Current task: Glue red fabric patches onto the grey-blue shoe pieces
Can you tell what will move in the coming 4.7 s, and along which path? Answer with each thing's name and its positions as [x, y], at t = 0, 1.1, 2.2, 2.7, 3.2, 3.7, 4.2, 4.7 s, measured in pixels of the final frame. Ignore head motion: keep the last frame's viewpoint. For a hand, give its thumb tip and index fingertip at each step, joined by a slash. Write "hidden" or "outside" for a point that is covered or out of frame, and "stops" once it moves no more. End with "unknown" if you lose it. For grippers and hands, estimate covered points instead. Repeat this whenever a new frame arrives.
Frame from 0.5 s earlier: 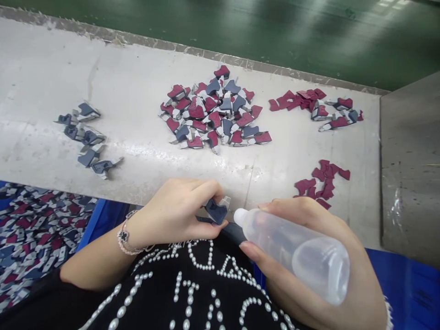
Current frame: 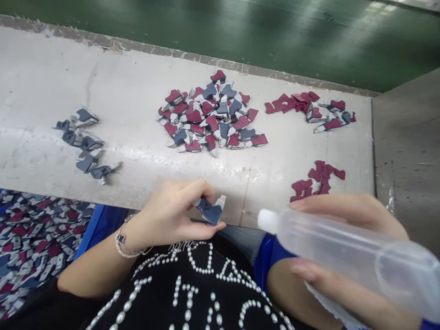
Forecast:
clear plastic glue bottle: [351, 259] [239, 162] stops
grey-blue shoe piece: [212, 210] [204, 186] [216, 198] [213, 213] [213, 217] [214, 224] stops
red fabric patch: hidden [302, 183] [220, 200] [217, 216] [216, 220] [217, 230] stops
left hand: [218, 223]/[208, 207] [209, 195]/[201, 184] [223, 209]/[216, 200] [221, 227]/[213, 214] [219, 232]/[211, 218] [218, 243]/[213, 227] [218, 245]/[214, 228] [218, 246]/[216, 230]
right hand: [280, 239]/[296, 203] [300, 187]/[296, 178] [224, 197]/[233, 199] [224, 205]/[221, 207] [227, 211]/[218, 210] [229, 222]/[221, 223] [230, 223]/[222, 224] [232, 223]/[225, 230]

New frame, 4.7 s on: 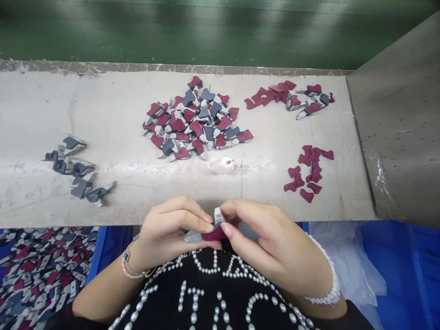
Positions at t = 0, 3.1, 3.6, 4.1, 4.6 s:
clear plastic glue bottle: [225, 163] [309, 167] [263, 187] [272, 234] [260, 233]
grey-blue shoe piece: [98, 193] [140, 182] [184, 187] [207, 211] [204, 211]
left hand: [217, 247]/[210, 232] [152, 192]/[148, 173] [206, 200]/[197, 169] [220, 227]/[210, 206] [221, 229]/[211, 208]
right hand: [225, 223]/[220, 230] [334, 178]/[284, 181] [270, 218]/[242, 180] [230, 239]/[240, 215] [219, 230]/[228, 214]

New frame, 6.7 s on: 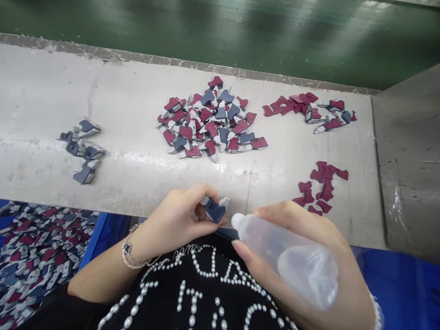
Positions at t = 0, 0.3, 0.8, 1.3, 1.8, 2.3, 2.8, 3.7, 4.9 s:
clear plastic glue bottle: [286, 257] [288, 256] [292, 258] [323, 250] [219, 173] stops
grey-blue shoe piece: [216, 210] [216, 212] [217, 215] [213, 206] [186, 201] [202, 208] [219, 215] [217, 211] [224, 212]
red fabric patch: hidden hidden hidden hidden hidden hidden [304, 181] [266, 187] [280, 123]
left hand: [218, 220]/[215, 207] [217, 222]/[217, 209] [221, 226]/[217, 212] [225, 223]/[214, 203] [200, 216]/[191, 197] [214, 220]/[202, 205] [230, 229]/[220, 211] [229, 224]/[218, 207] [232, 224]/[225, 208]
right hand: [234, 240]/[253, 234] [239, 238]/[253, 232] [238, 240]/[257, 229] [256, 238]/[270, 212] [213, 183]/[213, 164] [299, 184]/[303, 181] [300, 180]/[301, 179] [265, 187]/[263, 183] [309, 173]/[310, 167]

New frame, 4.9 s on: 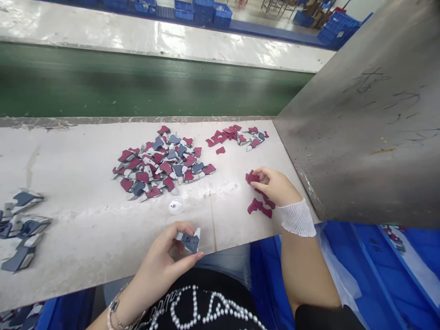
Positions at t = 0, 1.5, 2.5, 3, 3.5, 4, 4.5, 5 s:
grey-blue shoe piece: [190, 241] [168, 238] [170, 247] [165, 253] [164, 257] [166, 256] [166, 255] [164, 249]
red fabric patch: [254, 177] [184, 237] [184, 253] [182, 261] [183, 265] [185, 267] [185, 267] [181, 257]
left hand: [199, 250]/[191, 237] [189, 243]/[181, 238] [192, 259]/[179, 253] [190, 272]/[176, 261] [191, 277]/[179, 263] [191, 280]/[180, 265] [193, 277]/[181, 265] [186, 266]/[174, 255]
right hand: [252, 183]/[252, 177] [184, 234]/[193, 233] [183, 240]/[184, 248] [187, 251]/[178, 253] [189, 252]/[186, 260] [192, 254]/[187, 261] [193, 253]/[188, 262] [189, 257]/[177, 252]

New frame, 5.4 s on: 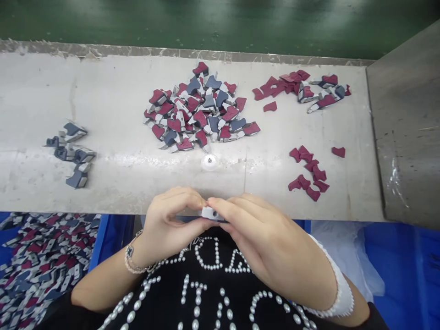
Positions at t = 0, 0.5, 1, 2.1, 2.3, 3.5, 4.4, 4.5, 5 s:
clear plastic glue bottle: [210, 161] [210, 161] [210, 161] [205, 164] [209, 161] [284, 181] [244, 214] [242, 214] [240, 215]
grey-blue shoe piece: [212, 214] [212, 215] [202, 207] hidden hidden [174, 81] stops
grey-blue shoe piece: [77, 179] [77, 179] [77, 179] [77, 179] [99, 180] [207, 188] [208, 198] stops
left hand: [217, 216]/[208, 215] [216, 218]/[213, 216] [208, 222]/[200, 222] [123, 105]/[118, 104] unknown
right hand: [232, 221]/[206, 203] [223, 215]/[207, 210] [281, 146]/[236, 151] [205, 174]/[205, 150] [206, 165]/[202, 155] [258, 202]/[261, 174] [210, 217]/[227, 200] [209, 217]/[226, 202] [208, 216]/[220, 201]

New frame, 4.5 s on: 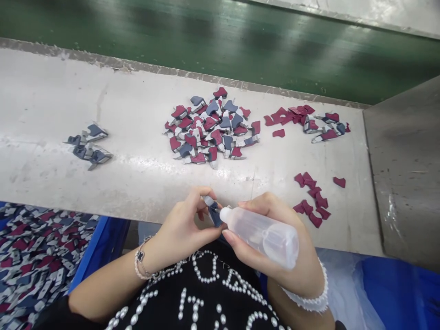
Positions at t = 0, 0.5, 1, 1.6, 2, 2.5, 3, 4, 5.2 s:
clear plastic glue bottle: [261, 235] [260, 236] [260, 235] [263, 232] [263, 237] [263, 249] [269, 244] [275, 237] [292, 208]
right hand: [224, 233]/[243, 220] [224, 232]/[238, 219] [224, 233]/[240, 220] [225, 233]/[242, 216] [228, 237]/[242, 224] [227, 244]/[242, 232] [232, 237]/[248, 231] [236, 233]/[250, 221] [254, 211]/[264, 189]

